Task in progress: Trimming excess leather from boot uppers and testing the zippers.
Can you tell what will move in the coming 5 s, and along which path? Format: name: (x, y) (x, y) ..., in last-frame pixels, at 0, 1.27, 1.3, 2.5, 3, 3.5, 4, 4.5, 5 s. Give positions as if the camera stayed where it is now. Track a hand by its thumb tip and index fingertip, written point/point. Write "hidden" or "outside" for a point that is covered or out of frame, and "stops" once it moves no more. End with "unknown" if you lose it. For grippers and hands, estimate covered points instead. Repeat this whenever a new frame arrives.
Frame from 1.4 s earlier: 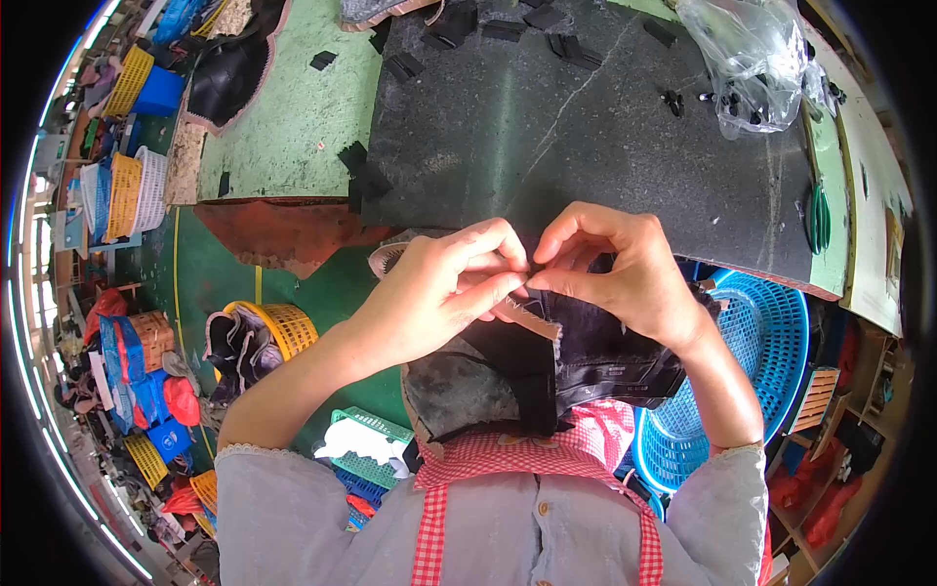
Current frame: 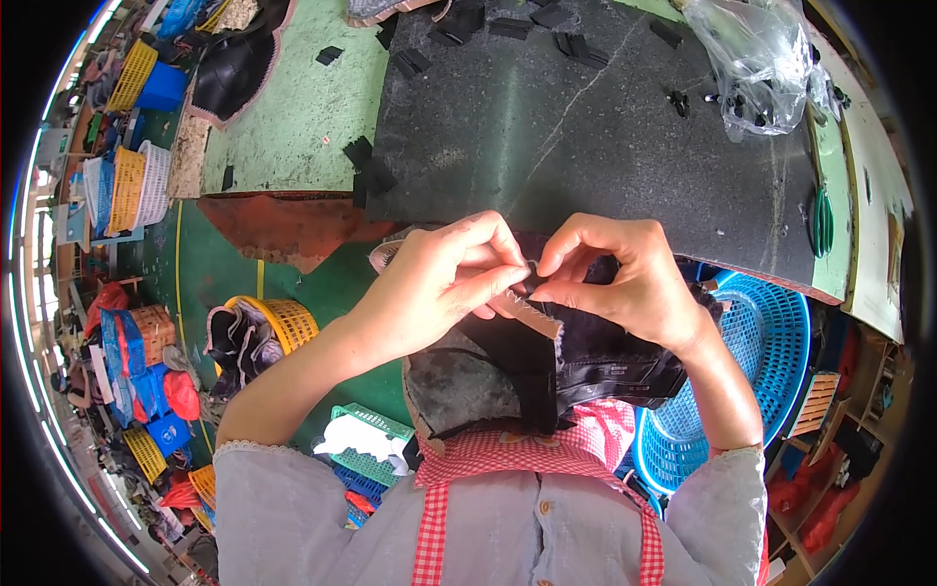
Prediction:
black fur-lined boot upper: (549, 344) (537, 367) (535, 366) (536, 372) stops
left hand: (518, 272)/(510, 270) (510, 302)/(511, 298) (509, 304)/(509, 299) (521, 321)/(526, 308) (525, 332)/(532, 309) (528, 328)/(532, 311) (531, 321)/(533, 311) (525, 329)/(531, 314) (538, 316)/(536, 311)
right hand: (546, 289)/(550, 267) (569, 330)/(578, 315) (562, 331)/(575, 308) (549, 341)/(558, 327) (552, 334)/(560, 321) (552, 337)/(559, 323) (552, 339)/(560, 324) (551, 343)/(556, 329) (554, 340)/(562, 318)

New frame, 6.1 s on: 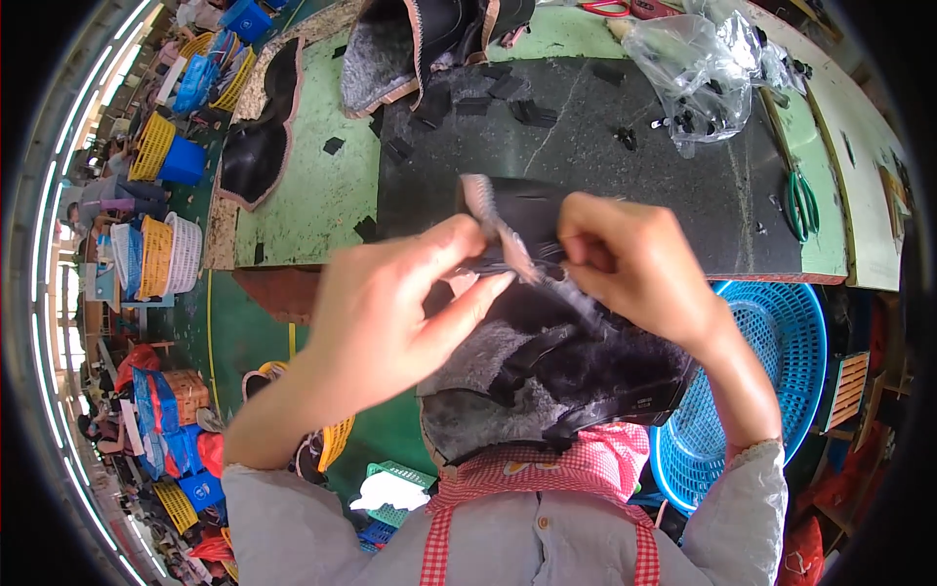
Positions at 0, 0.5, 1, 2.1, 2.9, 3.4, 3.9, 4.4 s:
black fur-lined boot upper: (527, 256) (489, 276) (479, 281) (471, 294) (494, 316) (509, 326) (508, 153) (510, 178)
left hand: (493, 287)/(500, 246) (469, 314)/(496, 299) (493, 339)/(512, 325) (510, 349)/(525, 306) (452, 338)/(484, 279) (454, 318)/(476, 273) (426, 200)/(485, 88) (450, 147)/(503, 104)
right hand: (581, 273)/(599, 256) (547, 309)/(560, 279) (537, 296)/(548, 272) (518, 328)/(524, 307) (547, 317)/(561, 255) (557, 290)/(602, 270) (708, 211)/(711, 205) (805, 216)/(809, 202)

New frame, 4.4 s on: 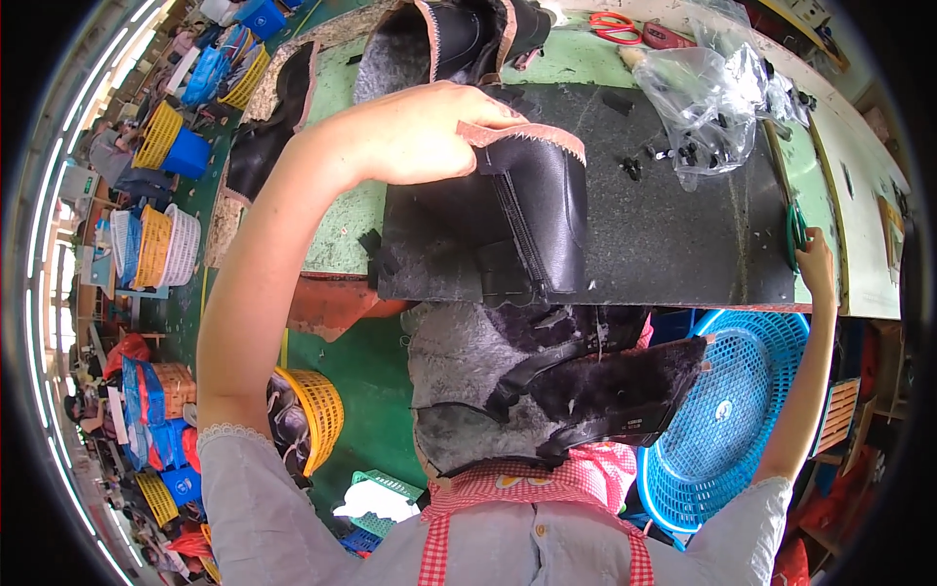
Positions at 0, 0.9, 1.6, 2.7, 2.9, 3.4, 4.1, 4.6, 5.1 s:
black fur-lined boot upper: (520, 205) (536, 251) (528, 251) (440, 399) (474, 209) (452, 166) (366, 67) (363, 132) (363, 132)
black fur-lined boot upper: (549, 403) (549, 403) (549, 403) (549, 403) (549, 403) (549, 403) (549, 403) (523, 394) (545, 403)
green-handled scissors: (795, 217) (692, 139) (614, 204) (624, 323) (718, 242) (779, 185) (792, 223) stops
left hand: (464, 170)/(517, 130) (532, 199)/(526, 176) (562, 180)/(565, 153) (550, 342)/(560, 334) (510, 205)/(484, 175) (464, 180)/(451, 151) (394, 120)/(382, 94) (419, 400)/(458, 361) (457, 432)/(481, 408)
right hand: (800, 247)/(804, 233) (629, 165)/(651, 163) (575, 237)/(619, 198) (600, 376)/(633, 340) (693, 257)/(701, 272) (773, 198)/(775, 189) (647, 188)/(648, 168) (527, 401)/(519, 349) (500, 464)/(508, 415)

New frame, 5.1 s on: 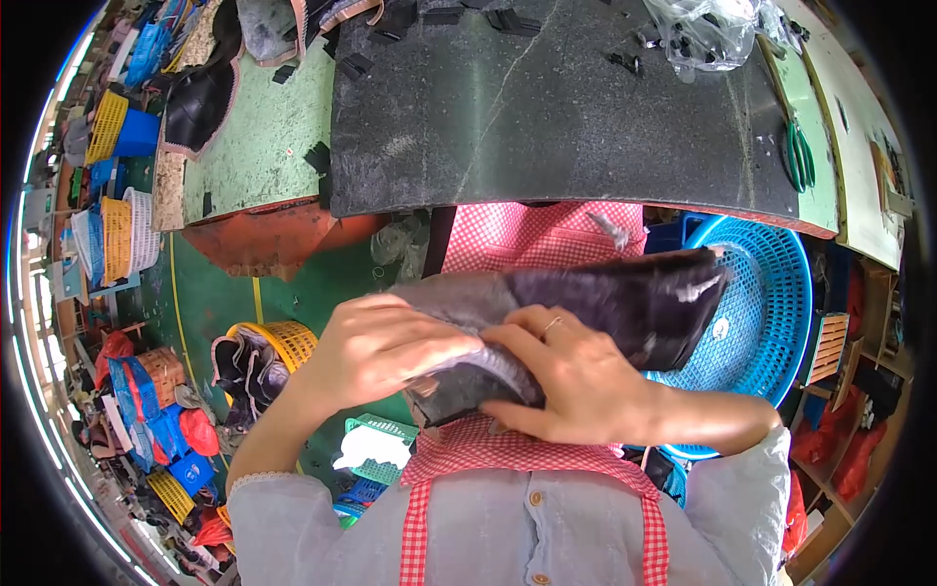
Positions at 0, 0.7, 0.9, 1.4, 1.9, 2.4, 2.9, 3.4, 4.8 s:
black fur-lined boot upper: (542, 322) (519, 318) (523, 317) (535, 309) (519, 328) (514, 326) (534, 315) (520, 333) (508, 338)
small black zipper slider: hidden hidden (631, 66) (656, 68) (512, 262) (506, 252) hidden hidden (511, 288)
left hand: (442, 366)/(467, 334) (486, 305)/(483, 302) (487, 287)/(458, 286) (505, 286)/(505, 273) (495, 272)/(494, 268) (495, 272)/(492, 268) (477, 267)/(474, 264) (471, 295)/(467, 283) (488, 284)/(501, 280)
right hand: (496, 399)/(499, 340) (495, 317)/(480, 332) (558, 257)/(556, 271) (657, 78)/(658, 63) (523, 278)/(530, 257) (518, 270)/(520, 242) (647, 276)/(654, 297) (533, 294)/(522, 257) (522, 308)/(528, 291)

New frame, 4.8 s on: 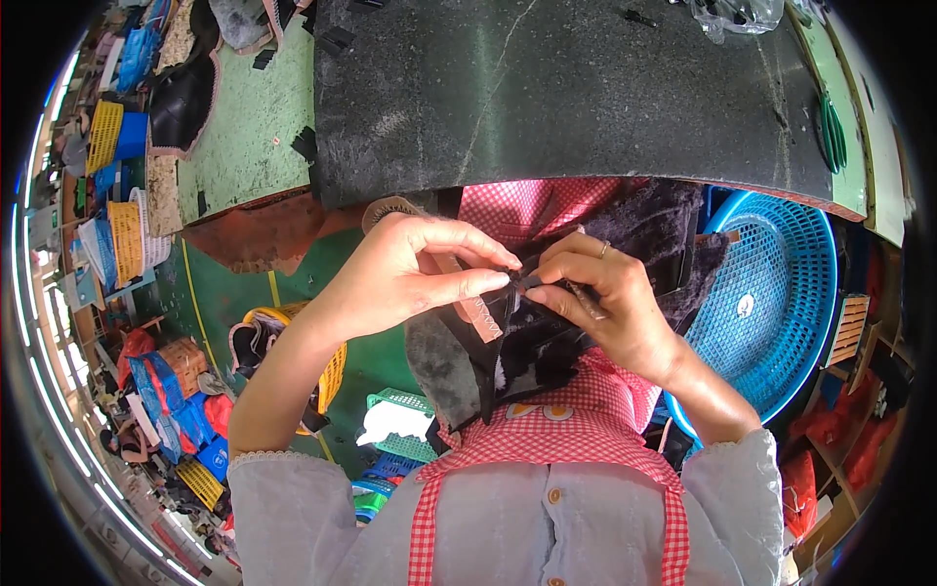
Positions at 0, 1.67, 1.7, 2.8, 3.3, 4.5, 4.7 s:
black fur-lined boot upper: (520, 334) (516, 328) (516, 328) (480, 105) (466, 162) outside (400, 34)
left hand: (494, 276)/(509, 269) (489, 268)/(488, 250) (490, 271)/(489, 244) (490, 192)/(496, 164) (473, 220)/(484, 123) (116, 285)/(146, 155) (482, 210)/(539, 236)
right hand: (535, 298)/(541, 279) (524, 345)/(517, 323) (525, 345)/(517, 322) (530, 177)/(545, 150) (557, 131)/(575, 104) (559, 85)/(582, 86) (522, 114)/(541, 130)

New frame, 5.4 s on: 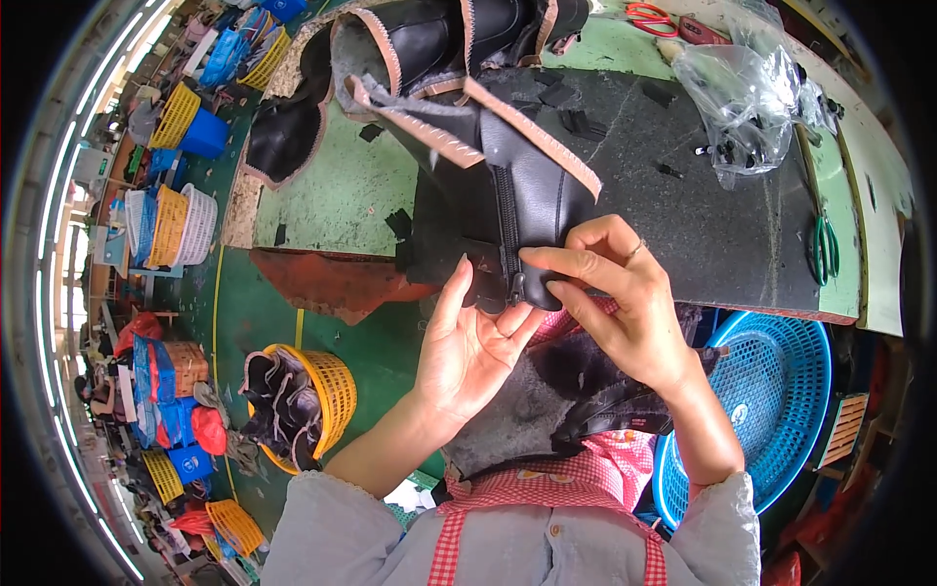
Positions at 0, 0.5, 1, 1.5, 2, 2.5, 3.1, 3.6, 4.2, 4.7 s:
black fur-lined boot upper: (498, 190) (492, 181) (496, 172) (556, 175) (553, 185) (499, 209) (562, 339) (533, 373) (550, 382) (591, 410)
small black zipper slider: (517, 284) (534, 310) (545, 306) hidden hidden hidden hidden hidden (634, 344) (694, 347)
left hand: (454, 265)/(498, 259) (464, 278)/(514, 270) (517, 290)/(545, 276) (508, 254)/(534, 238) (537, 300)/(565, 283) (541, 333)/(560, 297) (564, 442)/(573, 435) (556, 423)/(563, 443) (575, 462)/(589, 465) (565, 356)/(624, 326)
right hand: (564, 290)/(539, 255) (545, 319)/(546, 284) (554, 316)/(563, 298) (541, 329)/(559, 314) (566, 340)/(574, 320) (579, 319)/(590, 301) (586, 431)/(592, 421) (574, 428)/(580, 420) (631, 353)/(635, 347) (687, 354)/(690, 347)

